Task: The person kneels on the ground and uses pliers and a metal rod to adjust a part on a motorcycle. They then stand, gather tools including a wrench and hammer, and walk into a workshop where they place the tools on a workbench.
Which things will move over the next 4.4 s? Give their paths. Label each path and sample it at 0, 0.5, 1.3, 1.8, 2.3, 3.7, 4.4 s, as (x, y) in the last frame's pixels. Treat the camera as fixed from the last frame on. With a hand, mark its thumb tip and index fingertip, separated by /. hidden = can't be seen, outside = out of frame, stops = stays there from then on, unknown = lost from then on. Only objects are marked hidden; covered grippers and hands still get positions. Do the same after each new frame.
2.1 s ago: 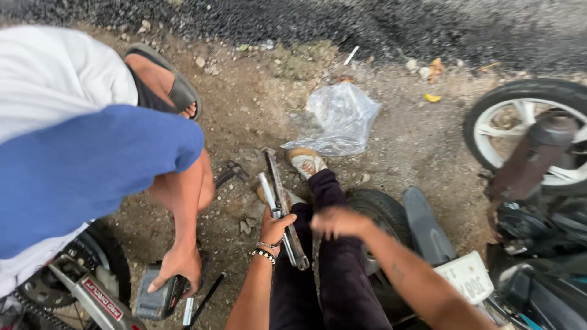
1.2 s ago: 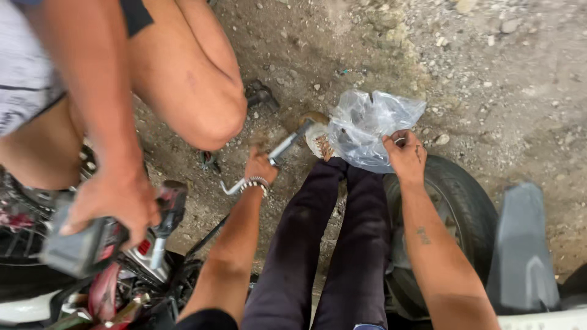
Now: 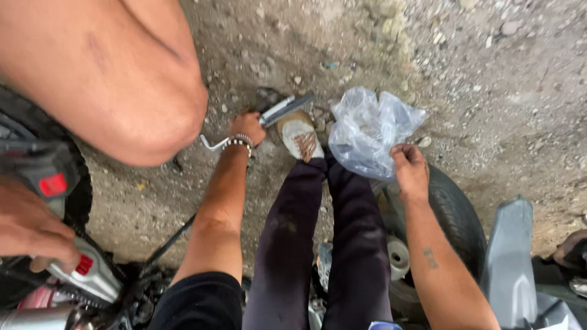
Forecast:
clear plastic bag: (371, 131) (376, 167) (320, 276) outside outside outside outside
bunch of tools with chrome L-shaped wrench: (266, 119) (294, 167) outside outside outside outside outside
rusty flat metal bar tool: (283, 113) (303, 166) outside outside outside outside outside
left hand: (264, 128)/(263, 116) (303, 185)/(303, 170) outside/(400, 276) outside outside (220, 277)/(220, 270) (207, 275)/(201, 261)
right hand: (391, 141)/(390, 142) (335, 185)/(338, 166) (406, 297)/(376, 267) outside outside outside/(361, 306) outside/(415, 303)

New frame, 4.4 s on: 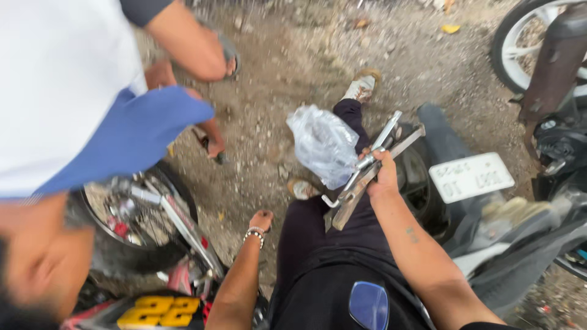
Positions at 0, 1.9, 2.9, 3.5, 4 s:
clear plastic bag: (323, 144) outside outside outside outside
bunch of tools with chrome L-shaped wrench: (369, 163) (519, 39) outside outside outside
dark claw hammer: hidden (547, 31) hidden outside outside
rusty flat metal bar tool: (381, 167) (513, 51) outside outside outside
left hand: (278, 202)/(272, 203) outside outside outside outside
right hand: (375, 147)/(371, 144) (536, 24)/(527, 24) outside outside outside

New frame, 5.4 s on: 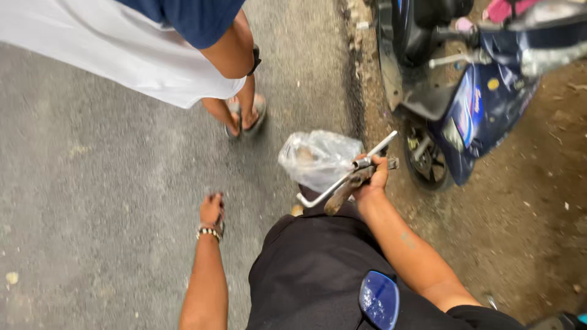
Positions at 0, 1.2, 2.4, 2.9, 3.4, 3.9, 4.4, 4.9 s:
clear plastic bag: (318, 159) outside outside outside outside outside outside outside
bunch of tools with chrome L-shaped wrench: (356, 174) outside outside outside outside outside outside outside
dark claw hammer: (374, 170) outside outside outside outside outside outside outside
rusty flat metal bar tool: (358, 182) outside outside outside outside outside outside outside
left hand: (223, 187)/(227, 187) outside outside outside outside outside outside outside
right hand: (376, 154)/(363, 156) outside outside outside outside outside outside outside

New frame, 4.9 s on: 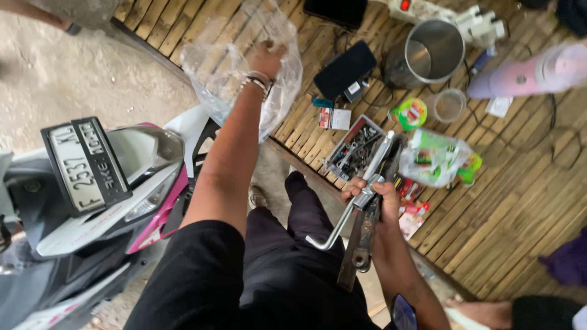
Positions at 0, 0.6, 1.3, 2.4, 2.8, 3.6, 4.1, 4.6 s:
clear plastic bag: (240, 73) (264, 91) (254, 94) hidden hidden hidden hidden hidden
bunch of tools with chrome L-shaped wrench: (363, 200) (359, 163) (308, 177) outside outside outside outside outside
dark claw hammer: (371, 197) (365, 159) (305, 166) outside outside outside outside outside
rusty flat metal bar tool: (375, 209) (372, 168) (317, 172) outside outside outside outside outside
left hand: (286, 33)/(273, 26) (312, 87)/(302, 76) (243, 187)/(242, 182) outside outside outside outside outside
right hand: (377, 185)/(366, 179) (369, 150)/(355, 155) (305, 165)/(299, 167) outside outside outside outside outside

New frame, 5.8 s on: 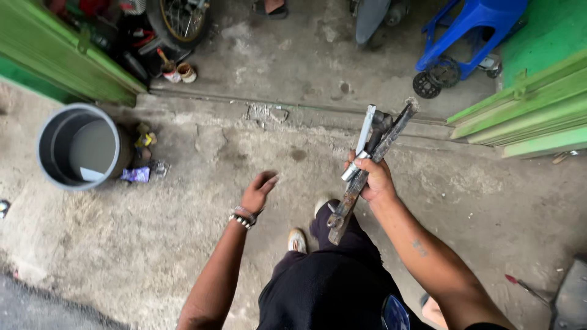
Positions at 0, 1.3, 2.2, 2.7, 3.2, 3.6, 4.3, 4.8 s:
bunch of tools with chrome L-shaped wrench: (360, 163) outside outside outside outside outside outside outside
dark claw hammer: (373, 142) outside outside outside outside outside outside outside
rusty flat metal bar tool: (371, 165) outside outside outside outside outside outside outside
left hand: (275, 183)/(275, 176) outside outside outside outside outside outside outside
right hand: (359, 162)/(356, 150) outside outside outside outside outside outside outside

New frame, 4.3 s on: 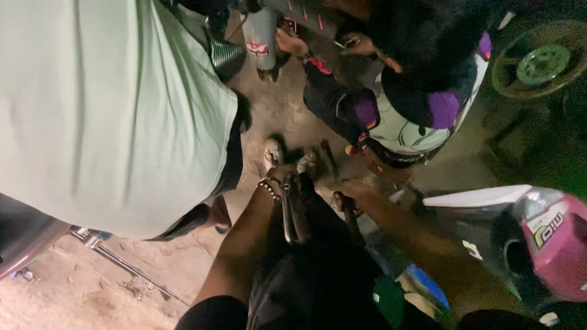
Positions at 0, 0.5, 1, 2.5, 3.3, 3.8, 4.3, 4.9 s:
bunch of tools with chrome L-shaped wrench: (288, 202) (267, 198) (269, 206) (274, 210) (279, 202) (284, 197) (293, 172) (291, 158)
dark claw hammer: (297, 197) (271, 193) (272, 202) (277, 205) (283, 194) (288, 187) (297, 156) (301, 155)
rusty flat metal bar tool: (339, 188) (290, 131) (284, 102) (301, 66) hidden hidden hidden hidden
left hand: (297, 164)/(295, 168) (281, 190)/(278, 194) (285, 205)/(282, 209) (289, 217)/(286, 218) (292, 205)/(291, 207) (306, 192)/(307, 195) (304, 144)/(304, 147) (302, 146)/(308, 133)
right hand: (319, 180)/(327, 192) (283, 117)/(279, 115) (277, 79)/(267, 87) (299, 15)/(295, 18) outside (315, 114)/(327, 101) (289, 169)/(287, 178) (289, 175)/(292, 178)

